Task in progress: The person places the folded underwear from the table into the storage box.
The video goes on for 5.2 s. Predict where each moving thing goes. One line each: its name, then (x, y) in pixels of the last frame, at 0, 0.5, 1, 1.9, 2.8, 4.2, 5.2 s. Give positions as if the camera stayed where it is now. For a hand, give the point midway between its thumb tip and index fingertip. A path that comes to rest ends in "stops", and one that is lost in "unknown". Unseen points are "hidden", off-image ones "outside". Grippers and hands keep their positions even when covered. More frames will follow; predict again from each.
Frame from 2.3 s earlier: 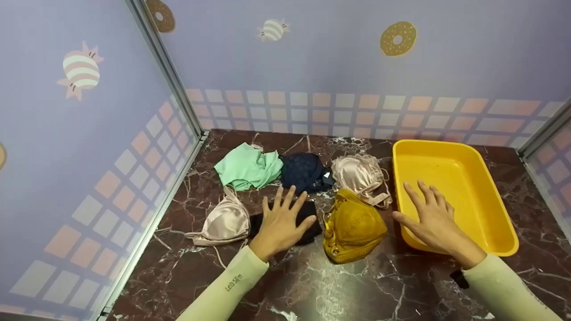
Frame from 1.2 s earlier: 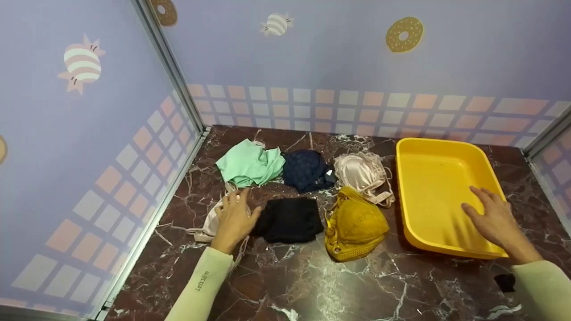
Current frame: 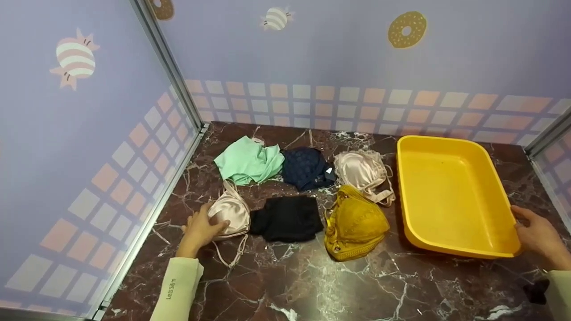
yellow plastic storage box: (455, 196) (456, 196) (455, 196) (438, 192) (421, 190) (412, 188) (413, 194)
pale pink satin bra: (228, 216) (229, 215) (230, 214) (237, 203) (254, 196) (331, 159) (452, 157)
left hand: (218, 208) (217, 208) (220, 208) (225, 199) (242, 190) (313, 154) (425, 153)
right hand: (511, 210) (509, 205) (505, 203) (486, 200) (466, 196) (458, 194) (456, 194)

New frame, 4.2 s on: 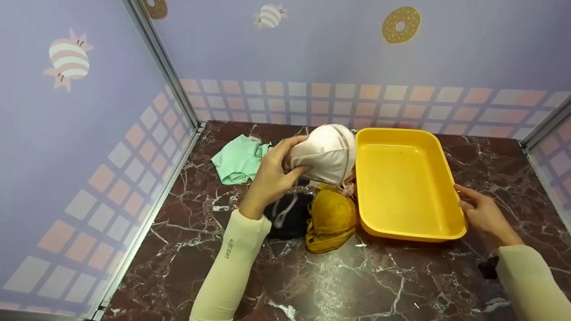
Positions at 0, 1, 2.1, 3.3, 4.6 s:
pale pink satin bra: (324, 155) (442, 152) (401, 209) stops
left hand: (307, 150) (418, 147) (394, 200) (353, 190) (283, 209)

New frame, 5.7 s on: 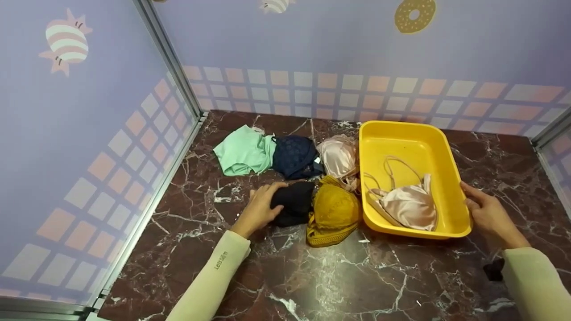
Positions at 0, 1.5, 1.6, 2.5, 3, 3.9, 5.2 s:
black underwear: (291, 203) (339, 168) (348, 165) (426, 150) (426, 177) (410, 207) (399, 206)
left hand: (282, 192) (325, 143) (334, 138) (413, 124) (417, 156) (408, 198) (326, 201)

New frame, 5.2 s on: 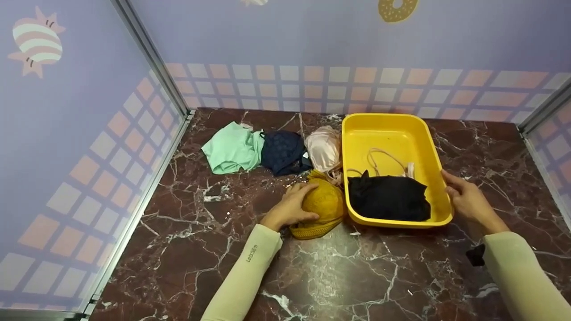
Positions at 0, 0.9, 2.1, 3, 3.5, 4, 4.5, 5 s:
mustard yellow bra: (319, 207) (321, 204) (309, 206) (326, 181) (392, 155) (430, 193) (400, 197) (401, 195)
left hand: (316, 196) (313, 195) (302, 193) (322, 169) (387, 145) (429, 183) (397, 184) (389, 185)

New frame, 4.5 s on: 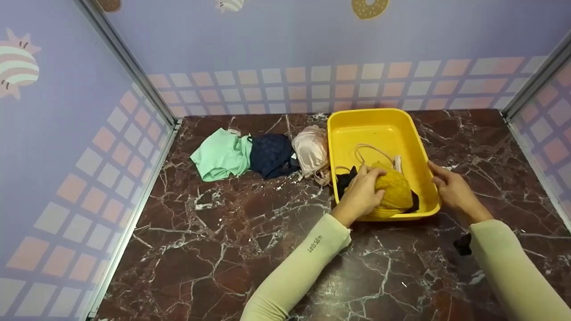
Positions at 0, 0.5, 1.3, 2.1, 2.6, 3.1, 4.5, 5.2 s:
mint green bra: (221, 154) (221, 154) (221, 154) (221, 154) (221, 154) (217, 159) (220, 189) (221, 186)
left hand: (383, 178) (375, 180) (365, 187) (251, 162) (220, 172) (221, 178) (199, 184) (203, 178)

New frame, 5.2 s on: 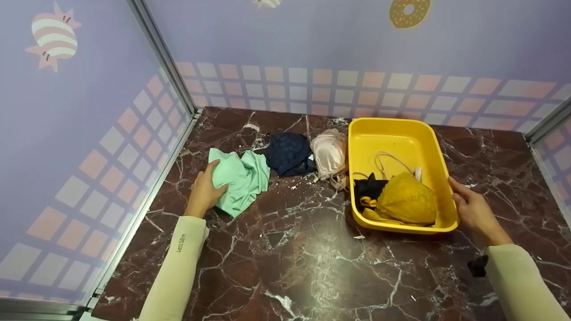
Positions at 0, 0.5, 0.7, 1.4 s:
mint green bra: (238, 179) (241, 170) (241, 158) (299, 119)
left hand: (220, 169) (228, 160) (229, 148) (281, 106)

